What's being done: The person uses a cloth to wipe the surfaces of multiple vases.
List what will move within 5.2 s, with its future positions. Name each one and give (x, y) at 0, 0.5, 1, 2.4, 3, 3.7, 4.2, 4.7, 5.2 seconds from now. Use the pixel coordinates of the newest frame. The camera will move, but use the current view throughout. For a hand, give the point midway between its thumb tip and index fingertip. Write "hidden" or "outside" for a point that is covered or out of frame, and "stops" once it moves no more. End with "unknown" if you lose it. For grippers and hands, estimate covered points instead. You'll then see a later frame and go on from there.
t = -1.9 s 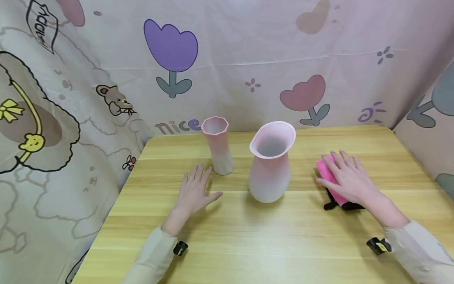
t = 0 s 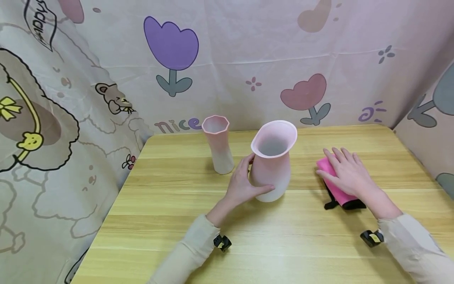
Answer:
pink cloth with black trim: (338, 184) (338, 183) (336, 182) (329, 183) (306, 168) (305, 163) (303, 171) (306, 184) (311, 195)
right hand: (319, 161) (328, 156) (324, 165) (312, 162) (295, 151) (295, 145) (290, 154) (290, 168) (288, 178)

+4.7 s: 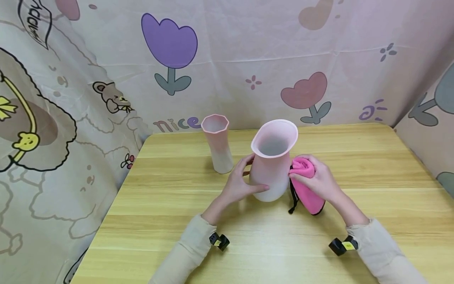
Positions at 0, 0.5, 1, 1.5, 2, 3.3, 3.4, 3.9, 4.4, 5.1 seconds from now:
pink cloth with black trim: (306, 184) (312, 195) (313, 201) (314, 197) (307, 176) (306, 180) (307, 186) (314, 197) (313, 202) (315, 195)
right hand: (290, 168) (289, 178) (284, 187) (289, 179) (290, 159) (290, 162) (290, 167) (287, 180) (283, 187) (288, 177)

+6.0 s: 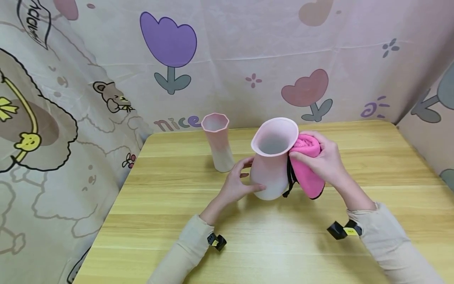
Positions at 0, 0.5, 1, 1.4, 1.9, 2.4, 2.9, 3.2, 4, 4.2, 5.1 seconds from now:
pink cloth with black trim: (307, 164) (315, 163) (316, 172) (316, 175) (317, 178) (314, 182) (315, 161) (317, 156) (310, 186) (314, 192) (319, 202)
right hand: (291, 146) (304, 142) (305, 152) (305, 155) (305, 158) (301, 162) (306, 144) (307, 137) (293, 167) (292, 173) (289, 183)

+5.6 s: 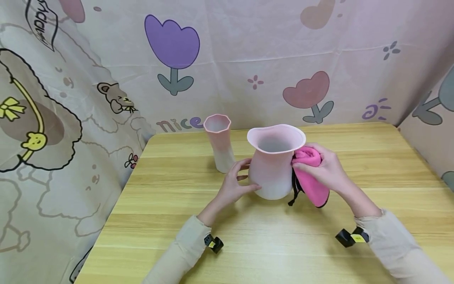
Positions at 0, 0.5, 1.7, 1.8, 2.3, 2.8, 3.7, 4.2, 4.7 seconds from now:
pink cloth with black trim: (311, 176) (314, 166) (309, 171) (310, 176) (317, 194) (318, 204) (316, 190) (311, 169) (316, 166)
right hand: (293, 157) (302, 145) (295, 151) (294, 155) (294, 174) (287, 189) (295, 170) (295, 149) (305, 143)

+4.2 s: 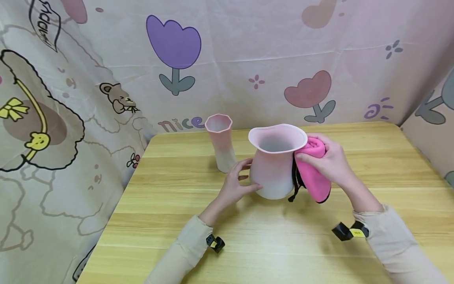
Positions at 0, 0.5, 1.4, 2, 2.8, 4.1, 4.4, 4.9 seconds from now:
pink cloth with black trim: (313, 169) (318, 165) (321, 174) (321, 174) (320, 178) (314, 188) (312, 181) (317, 157)
left hand: (254, 173) (253, 173) (264, 166) (267, 169) (263, 166) (257, 168) (259, 174) (259, 174)
right hand: (296, 148) (306, 142) (311, 151) (310, 152) (309, 156) (302, 166) (300, 161) (306, 136)

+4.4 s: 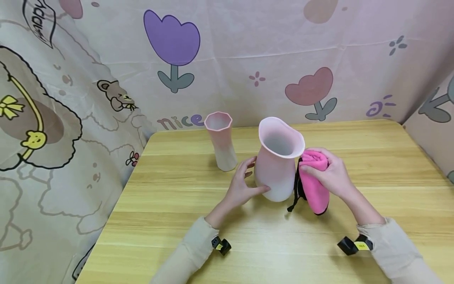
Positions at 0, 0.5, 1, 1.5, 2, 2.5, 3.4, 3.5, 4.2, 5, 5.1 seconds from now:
pink cloth with black trim: (313, 181) (319, 156) (312, 165) (312, 183) (317, 195) (319, 206) (318, 195) (316, 192) (312, 177) (321, 161) (321, 159)
right hand: (301, 160) (308, 135) (298, 142) (294, 161) (293, 176) (286, 192) (294, 174) (295, 171) (296, 156) (311, 138) (311, 137)

